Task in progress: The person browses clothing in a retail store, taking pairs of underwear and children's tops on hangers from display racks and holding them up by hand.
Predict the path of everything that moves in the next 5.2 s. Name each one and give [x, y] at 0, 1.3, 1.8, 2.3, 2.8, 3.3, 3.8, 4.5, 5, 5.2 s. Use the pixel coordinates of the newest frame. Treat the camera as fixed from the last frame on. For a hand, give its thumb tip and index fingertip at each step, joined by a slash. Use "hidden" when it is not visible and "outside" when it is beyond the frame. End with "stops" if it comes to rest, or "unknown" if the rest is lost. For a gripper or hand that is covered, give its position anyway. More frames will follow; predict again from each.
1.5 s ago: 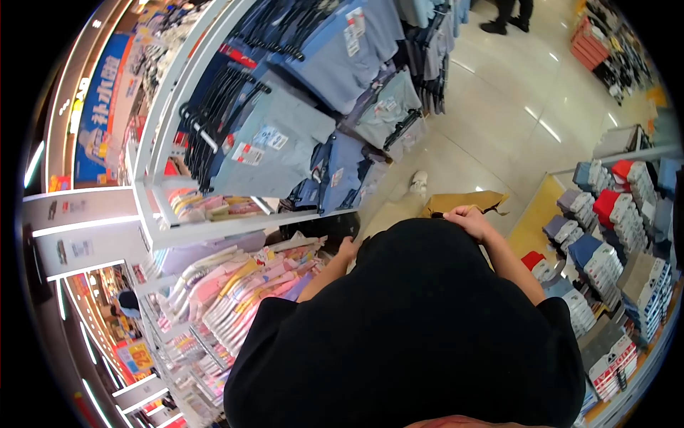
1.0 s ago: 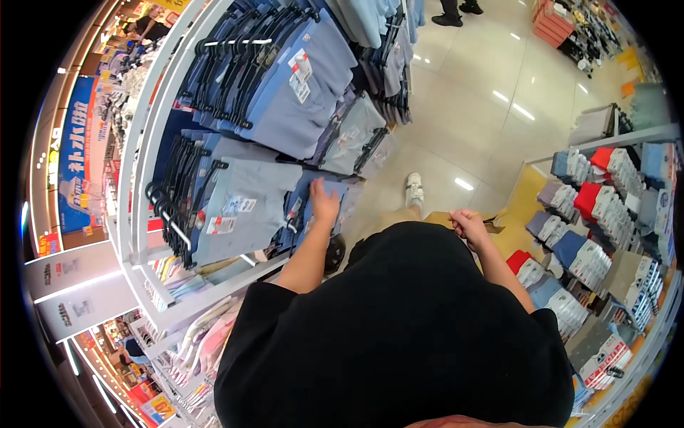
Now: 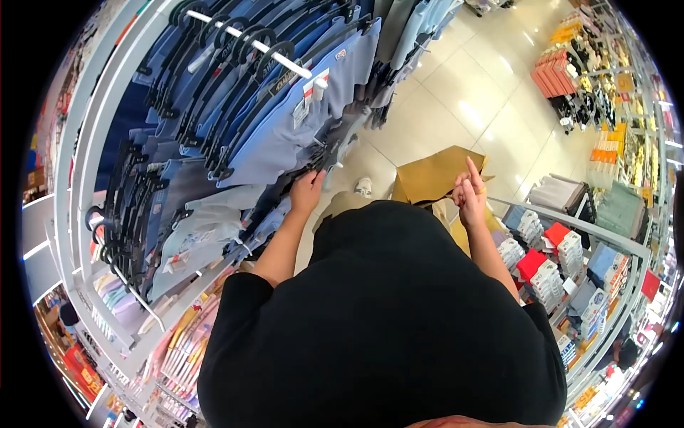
brown paper bag: [433, 177] [454, 137] [446, 140] [466, 133] [450, 196] [457, 193] [489, 145] [428, 149] [439, 158] [448, 166]
pale green-blue briefs on hanger: [340, 144] [404, 182] [395, 186] [404, 167] [411, 146] [416, 145] [420, 165] [352, 166] [328, 152] [276, 213]
left hand: [324, 173]/[319, 179] [364, 176]/[360, 173] [350, 175]/[345, 169] [351, 179]/[346, 151] [357, 172]/[366, 157] [352, 163]/[368, 154] [369, 164]/[347, 131] [323, 175]/[323, 172] [313, 174]/[308, 168] [310, 178]/[304, 167]
right hand: [463, 180]/[467, 158] [460, 177]/[455, 173] [456, 178]/[449, 177] [488, 160]/[479, 156] [519, 155]/[505, 148] [523, 154]/[511, 149] [502, 162]/[491, 160] [454, 167]/[462, 126] [463, 165]/[470, 124] [499, 144]/[510, 115]

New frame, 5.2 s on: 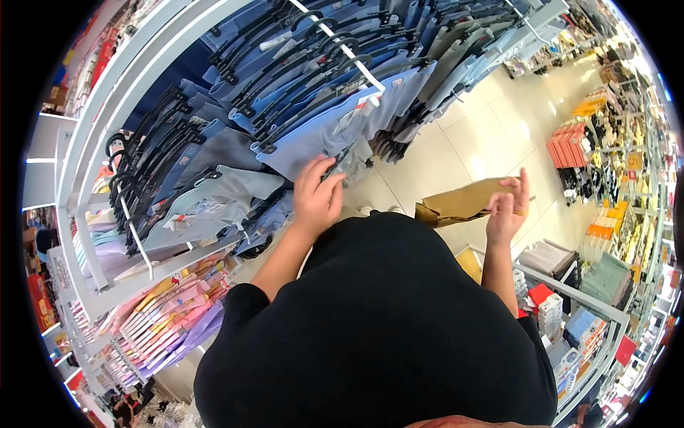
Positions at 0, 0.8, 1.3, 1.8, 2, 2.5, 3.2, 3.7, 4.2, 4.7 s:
brown paper bag: [460, 203] [471, 194] [459, 199] [459, 195] [459, 198] [476, 234] [468, 223] [462, 215] [456, 197] [457, 196]
blue-grey boxers with blue waistband on hanger: [342, 123] [350, 122] [344, 127] [347, 123] [358, 123] [406, 207] [400, 194] [383, 174] [376, 149] [351, 123]
left hand: [337, 182]/[337, 170] [302, 140]/[277, 125] [288, 136]/[232, 126] [285, 125]/[244, 113] [290, 132]/[268, 123] [324, 168]/[327, 161] [317, 162]/[311, 152] [290, 135]/[282, 128] [283, 127]/[276, 122] [351, 184]/[346, 180]
right hand: [507, 192]/[522, 169] [512, 191]/[527, 171] [507, 191]/[520, 173] [504, 194]/[515, 176] [499, 195]/[511, 178] [490, 200]/[503, 175] [488, 179]/[493, 172] [473, 166]/[495, 136] [482, 165]/[498, 142] [495, 187]/[501, 172]

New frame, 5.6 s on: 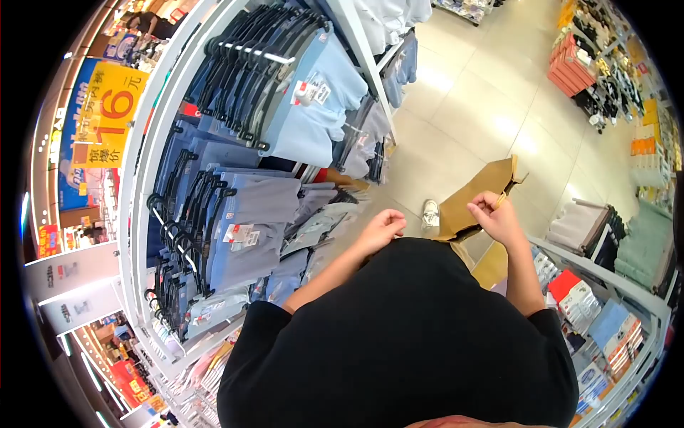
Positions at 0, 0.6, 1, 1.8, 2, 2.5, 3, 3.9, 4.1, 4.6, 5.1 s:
brown paper bag: [470, 198] [483, 181] [475, 211] [466, 179] [463, 171] [479, 145] [478, 146] [471, 137] [487, 155] [503, 175] [472, 154]
lavender briefs on hanger: [366, 139] [366, 139] [366, 139] [366, 139] [375, 131] [435, 134] [454, 119] [422, 138] [391, 148] [382, 144] [375, 133]
left hand: [404, 221]/[403, 217] [428, 206]/[425, 204] [388, 183]/[369, 170] [357, 159]/[346, 154] [355, 152]/[353, 156] [410, 138]/[411, 142] [416, 126]/[418, 133] [384, 142]/[385, 154] [364, 152]/[370, 164] [356, 155]/[358, 167] [290, 105]/[264, 98]
right hand: [471, 205]/[475, 208] [481, 200]/[489, 205] [481, 225]/[491, 232] [477, 201]/[483, 210] [479, 188]/[486, 196] [476, 157]/[481, 130] [483, 153]/[473, 140] [482, 150]/[484, 153] [493, 155]/[495, 159] [501, 171]/[504, 175] [486, 161]/[489, 164]

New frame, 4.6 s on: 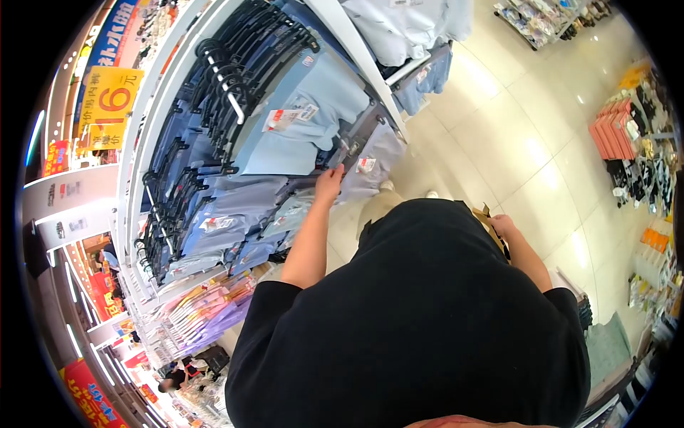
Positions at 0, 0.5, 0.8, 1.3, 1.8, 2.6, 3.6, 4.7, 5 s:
brown paper bag: [489, 225] [465, 194] [463, 200] [478, 207] hidden hidden [465, 198] [488, 221] [498, 213]
light blue boxers on hanger: [299, 116] [299, 116] [314, 104] [362, 148] [391, 169] [331, 150] [310, 120] stops
left hand: [341, 166]/[342, 176] [251, 148]/[225, 143] [244, 148]/[242, 146] [269, 172]/[272, 171] [274, 173]/[280, 172] [239, 166]/[245, 168] [399, 214]/[393, 208] [408, 146]/[403, 137] [419, 99]/[408, 77]
right hand: [488, 220]/[490, 225] [475, 207]/[477, 211] [470, 201]/[473, 205] [469, 194]/[477, 177] [454, 199]/[441, 176] [415, 188]/[414, 201] [474, 206]/[483, 201] [488, 242]/[492, 241] [498, 229]/[502, 230]

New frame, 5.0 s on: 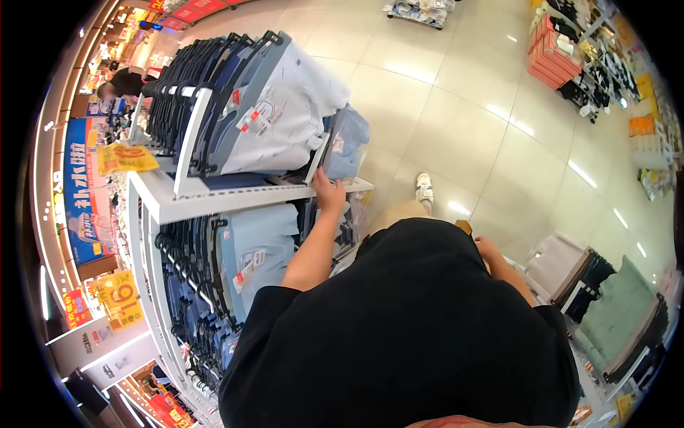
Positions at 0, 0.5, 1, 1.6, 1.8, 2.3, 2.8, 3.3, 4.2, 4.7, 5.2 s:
brown paper bag: [465, 228] [469, 171] [465, 139] [409, 65] [405, 51] [442, 68] [389, 96] [341, 125] [373, 102] [304, 88] [317, 86]
blue briefs with grey waistband on hanger: [344, 142] [350, 136] [346, 137] [402, 98] [412, 84] [398, 93] [369, 131] [346, 146] [322, 147] [315, 164] [315, 164]
left hand: [338, 180]/[320, 167] [339, 158]/[334, 161] [337, 152]/[336, 154] [387, 104]/[385, 113] [384, 93]/[392, 103] [405, 138]/[399, 131] [371, 174]/[372, 171] [330, 169]/[332, 169] [319, 171]/[324, 171] [365, 203]/[369, 205] [390, 233]/[389, 234]
right hand: [470, 244]/[476, 240] [483, 193]/[487, 188] [475, 138]/[478, 136] [438, 76]/[437, 74] [434, 68]/[443, 68] [408, 59]/[423, 63] [392, 94]/[394, 91] [365, 120]/[369, 119] [363, 22]/[338, 41] [262, 67]/[232, 30] [240, 53]/[239, 49]

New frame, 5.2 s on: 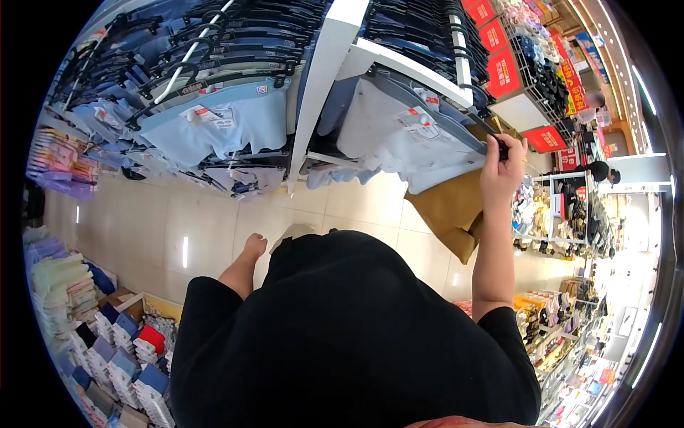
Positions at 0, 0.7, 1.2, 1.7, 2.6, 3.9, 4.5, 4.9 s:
brown paper bag: [449, 209] [478, 248] [483, 239] [479, 228] [477, 222] [439, 190] [457, 186] [468, 230]
light grey boxers with dark waistband on hanger: [411, 134] [442, 179] [465, 167] [455, 167] [450, 161] [396, 153] [398, 141] [398, 141]
left hand: [265, 240]/[262, 238] [351, 274]/[359, 233] outside outside outside [355, 169]/[355, 164] [308, 204]/[307, 209] [293, 237]/[286, 240]
right hand: [492, 138]/[496, 139] [545, 200]/[551, 199] [555, 215]/[559, 218] [553, 211]/[556, 214] [544, 203]/[548, 205] [491, 141]/[502, 136] [506, 173]/[513, 169] [493, 214]/[491, 216]

